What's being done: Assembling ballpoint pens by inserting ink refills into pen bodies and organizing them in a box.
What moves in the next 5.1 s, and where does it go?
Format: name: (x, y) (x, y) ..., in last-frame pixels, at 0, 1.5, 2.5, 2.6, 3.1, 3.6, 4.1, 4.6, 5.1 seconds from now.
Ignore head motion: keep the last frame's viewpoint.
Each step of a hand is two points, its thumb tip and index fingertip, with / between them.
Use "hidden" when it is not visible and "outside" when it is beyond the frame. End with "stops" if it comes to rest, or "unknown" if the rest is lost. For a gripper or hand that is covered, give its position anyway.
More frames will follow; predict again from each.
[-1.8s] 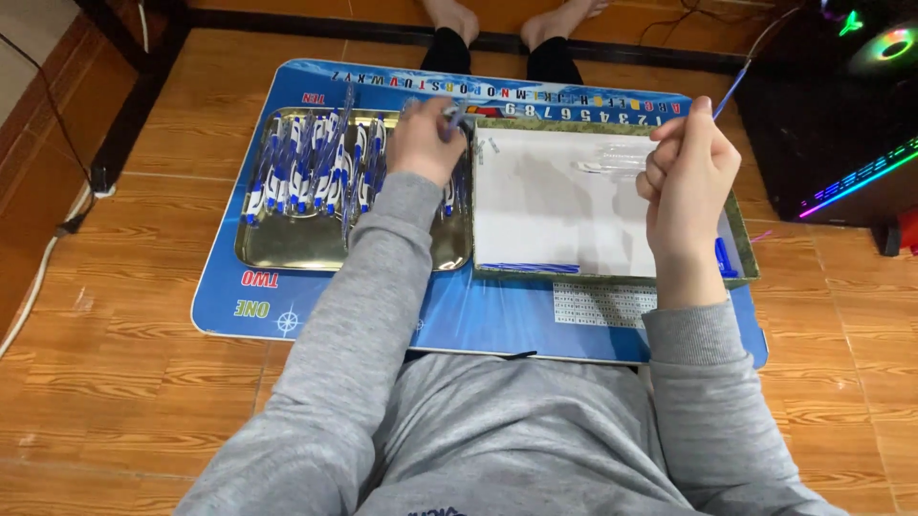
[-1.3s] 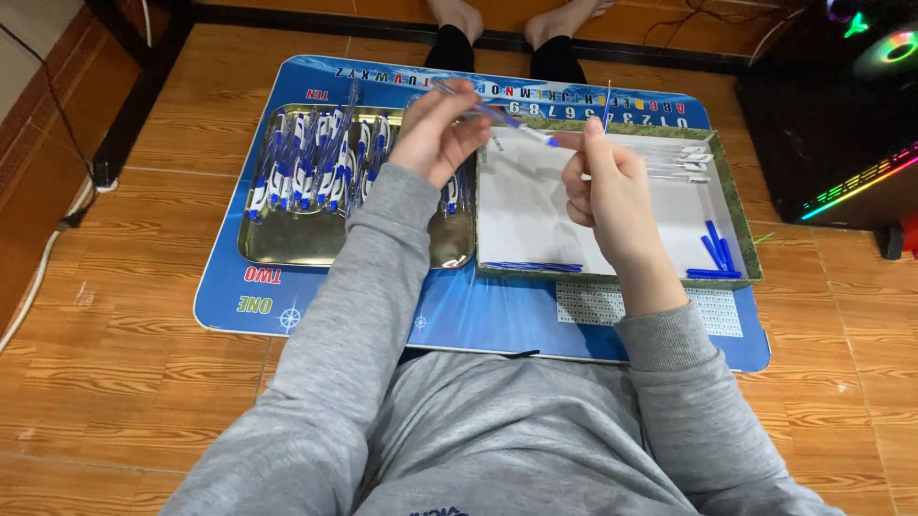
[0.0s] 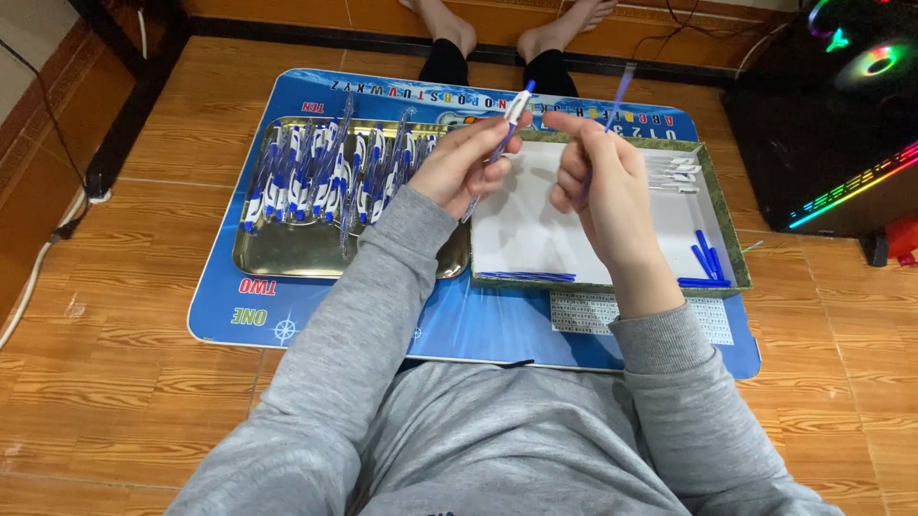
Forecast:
clear pen barrel with white clip: (498, 151) (536, 153) (523, 195) (504, 187) (494, 174) (498, 176) (501, 173) (513, 199) (565, 177)
blue pen plunger: (529, 87) (542, 106) (657, 136) (654, 182) (693, 276) stops
blue ink refill: (618, 100) (586, 143) (738, 89) (712, 158) (718, 250) (724, 257) (727, 259) (701, 233) (679, 170)
left hand: (502, 121)/(521, 118) (543, 151)/(528, 128) (539, 182)/(556, 169) (515, 165)/(536, 158) (493, 150)/(522, 146) (492, 150)/(523, 148) (496, 154)/(520, 144) (501, 173)/(507, 134) (511, 182)/(519, 158)
right hand: (588, 126)/(546, 117) (584, 127)/(548, 129) (676, 112)/(659, 119) (661, 168)/(654, 164) (706, 271)/(701, 262) (709, 279)/(707, 274) (709, 279)/(718, 282) (671, 249)/(656, 256) (640, 189)/(605, 165)

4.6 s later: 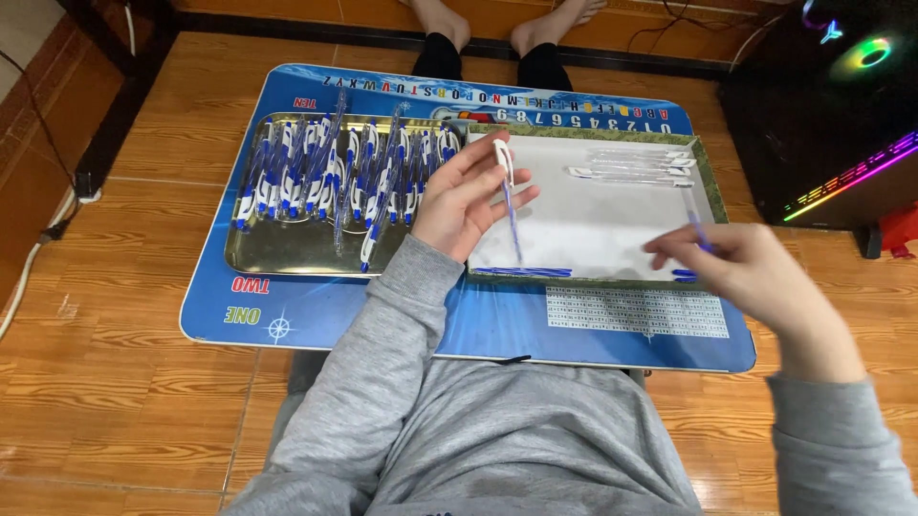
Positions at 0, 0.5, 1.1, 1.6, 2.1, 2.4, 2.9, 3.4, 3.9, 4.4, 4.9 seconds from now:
clear pen barrel with white clip: (511, 201) (557, 180) hidden (686, 85) (625, 161) stops
blue ink refill: (700, 232) (678, 169) (761, 77) (762, 85) (655, 155) (645, 154) (663, 85) (586, 52) (496, 129) stops
blue ink refill: hidden hidden (566, 157) (553, 111) (548, 106) (546, 108) (550, 111) (541, 110) stops
left hand: (498, 172)/(504, 133) (508, 181)/(516, 157) (526, 186)/(536, 180) (507, 169)/(518, 159) (503, 169)/(514, 159) (502, 170)/(513, 159) (502, 165)/(504, 160) (513, 178)/(511, 169) stops
right hand: (669, 248)/(654, 255) (639, 189)/(603, 165) (674, 90)/(667, 71) (700, 88)/(702, 75) (648, 170)/(648, 150) (646, 163)/(643, 151) (622, 96)/(599, 72) (545, 85)/(535, 79) (460, 153)/(466, 159) (461, 144)/(471, 152) (464, 143)/(469, 154)

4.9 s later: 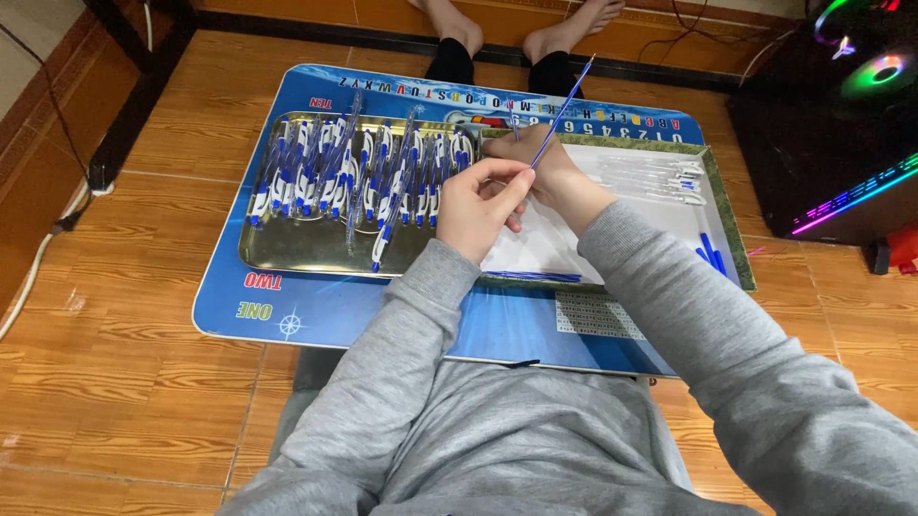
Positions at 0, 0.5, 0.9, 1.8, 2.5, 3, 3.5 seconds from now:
blue ink refill: (515, 130) (535, 124) (537, 145) (553, 139) (552, 172) (558, 223) (551, 248)
blue ink refill: (561, 113) (452, 182) (373, 233) hidden (498, 159) hidden hidden
left hand: (531, 178)/(528, 171) (496, 169)/(505, 172) (508, 173)/(517, 166) (384, 212)/(374, 203) (470, 197)/(474, 197) (525, 223)/(525, 228) (524, 223)/(525, 232)
right hand: (485, 146)/(489, 156) (517, 138)/(495, 142) (523, 167)/(503, 167) (539, 154)/(515, 169) (529, 178)/(509, 173) (553, 244)/(552, 233) (543, 278)/(542, 270)

